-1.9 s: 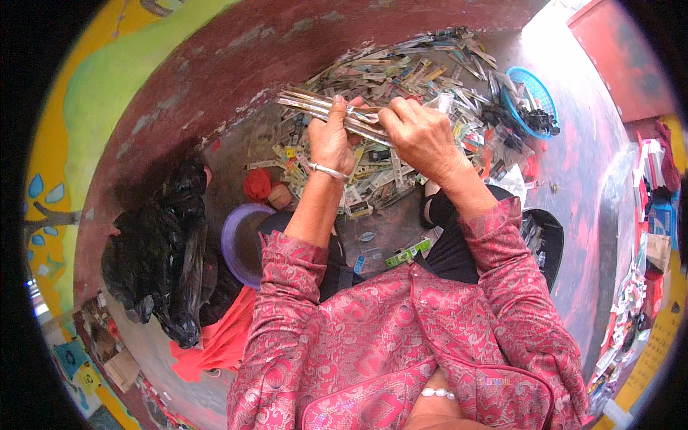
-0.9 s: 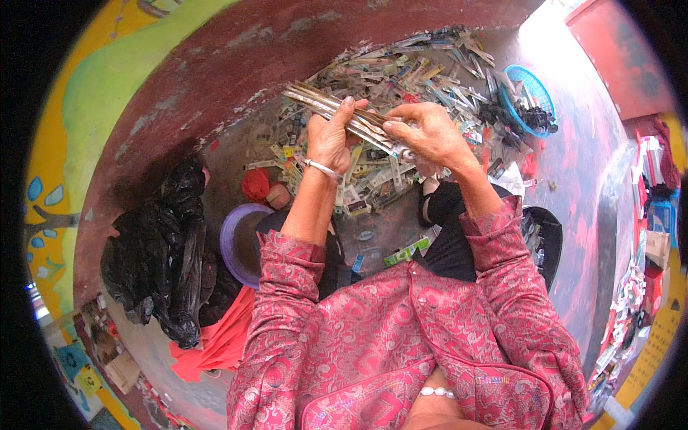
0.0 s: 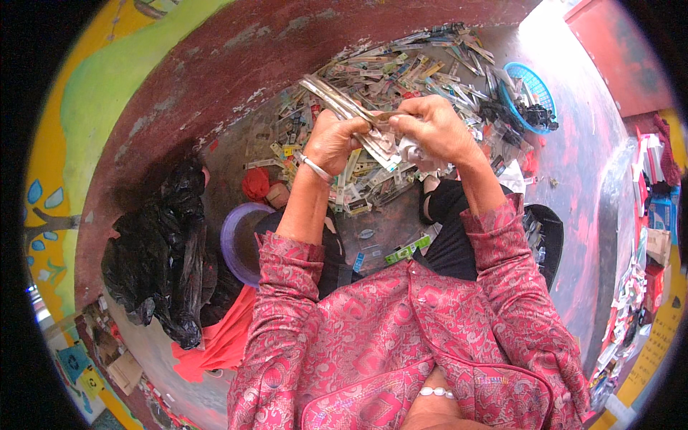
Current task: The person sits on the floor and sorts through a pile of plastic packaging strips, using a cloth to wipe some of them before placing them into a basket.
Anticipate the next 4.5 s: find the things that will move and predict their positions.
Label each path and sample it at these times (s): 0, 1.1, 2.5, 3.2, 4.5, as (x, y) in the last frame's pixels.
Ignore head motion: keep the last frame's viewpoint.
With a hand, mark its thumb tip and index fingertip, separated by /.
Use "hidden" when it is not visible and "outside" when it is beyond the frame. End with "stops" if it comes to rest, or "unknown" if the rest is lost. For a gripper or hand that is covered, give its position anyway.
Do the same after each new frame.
bundle of packaging strips: (353, 118) (347, 114) (334, 102) (339, 108) (341, 108)
white wiping cloth: (419, 155) (435, 150) (407, 163) (447, 129) hidden
left hand: (370, 120)/(367, 105) (361, 122)/(357, 111) (349, 103)/(353, 95) (340, 96)/(349, 92) (332, 89)/(347, 87)
right hand: (395, 122)/(401, 129) (408, 103)/(408, 116) (378, 114)/(375, 125) (434, 90)/(433, 80) (386, 131)/(389, 127)

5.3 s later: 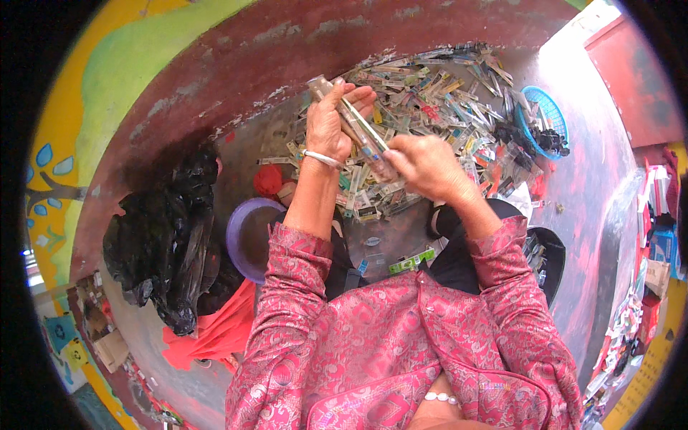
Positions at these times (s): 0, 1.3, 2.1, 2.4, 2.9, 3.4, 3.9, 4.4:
bundle of packaging strips: (355, 127) (439, 126) (439, 130) (428, 124) (433, 133) (426, 129) (433, 132) (434, 150)
white wiping cloth: hidden (470, 145) (466, 145) (472, 118) (502, 102) (479, 136) (461, 147) hidden
left hand: (339, 82)/(352, 86) (367, 98)/(389, 89) (438, 156)/(438, 144) (427, 144)/(428, 125) (432, 166)/(425, 129) (414, 143)/(428, 127) (424, 151)/(441, 141) (428, 169)/(434, 157)
right hand: (395, 153)/(401, 155) (470, 98)/(458, 95) (456, 102)/(450, 102) (480, 87)/(481, 86) (514, 80)/(510, 81) (489, 85)/(468, 89) (454, 94)/(446, 102) (445, 92)/(448, 87)

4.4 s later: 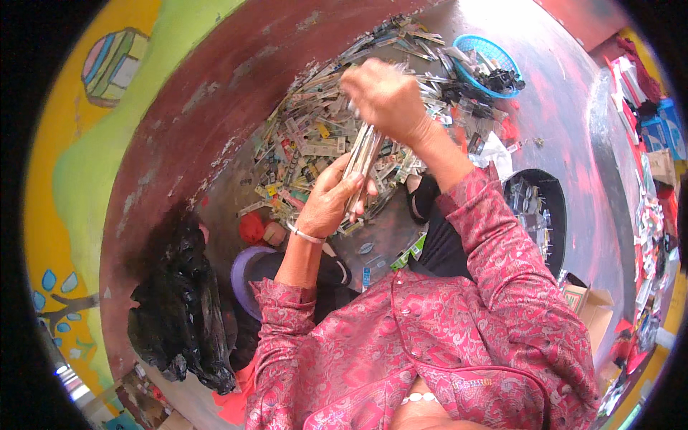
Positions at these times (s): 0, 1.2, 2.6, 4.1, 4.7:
bundle of packaging strips: (363, 150) (355, 134) (345, 134) (351, 148) (352, 155)
white wiping cloth: hidden (392, 130) (386, 137) (383, 145) (382, 146)
left hand: (362, 172)/(370, 156) (349, 162)/(374, 150) (319, 169)/(362, 167) (344, 147)/(363, 141) (338, 138)/(362, 149)
right hand: (351, 89)/(352, 83) (357, 82)/(356, 94) (359, 85)/(338, 89) (349, 112)/(349, 116) (350, 111)/(346, 107)

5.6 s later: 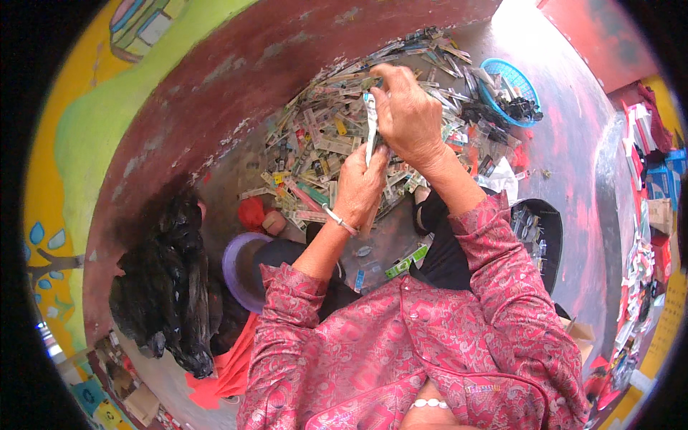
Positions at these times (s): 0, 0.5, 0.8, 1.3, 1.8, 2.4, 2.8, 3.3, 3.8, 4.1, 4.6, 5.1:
bundle of packaging strips: (371, 150) (369, 142) (372, 148) (361, 154) (381, 171) (325, 138) (330, 128) (319, 131) (318, 131) (321, 137) (317, 131) (325, 130)
white wiping cloth: (399, 125) (393, 109) (393, 119) (385, 137) (381, 126) (409, 193) (410, 184) (411, 175) (402, 149) (417, 119) (402, 166) (399, 162)
left hand: (383, 147)/(385, 161) (373, 151)/(369, 151) (376, 159)/(375, 162) (364, 143)/(370, 160) (376, 149)/(388, 178) (317, 125)/(328, 118) (320, 123)/(333, 120) (324, 121)/(327, 114) (317, 120)/(326, 114) (325, 123)/(341, 117) (320, 121)/(332, 106) (311, 118)/(331, 110)
right hand: (376, 91)/(377, 74) (390, 116)/(381, 77) (388, 111)/(386, 88) (381, 121)/(378, 106) (387, 107)/(384, 100) (361, 181)/(374, 162) (376, 152)/(387, 140) (376, 120)/(373, 131) (378, 110)/(382, 105) (354, 120)/(355, 115) (372, 115)/(367, 122) (388, 124)/(369, 110)

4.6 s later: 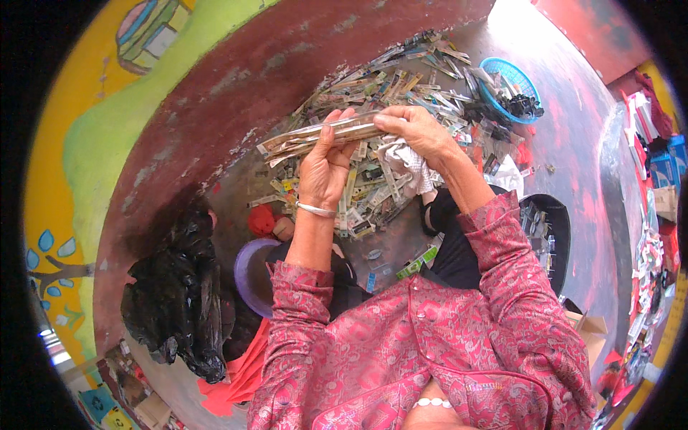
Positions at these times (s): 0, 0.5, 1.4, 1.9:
white wiping cloth: (407, 167) (404, 162) (428, 97) (403, 191)
left hand: (327, 126)/(338, 111) (319, 123)/(337, 116) (324, 122)/(327, 115) (308, 118)/(335, 110)
right hand: (376, 118)/(372, 126) (392, 126)/(373, 113) (425, 75)/(430, 73) (364, 172)/(377, 170)

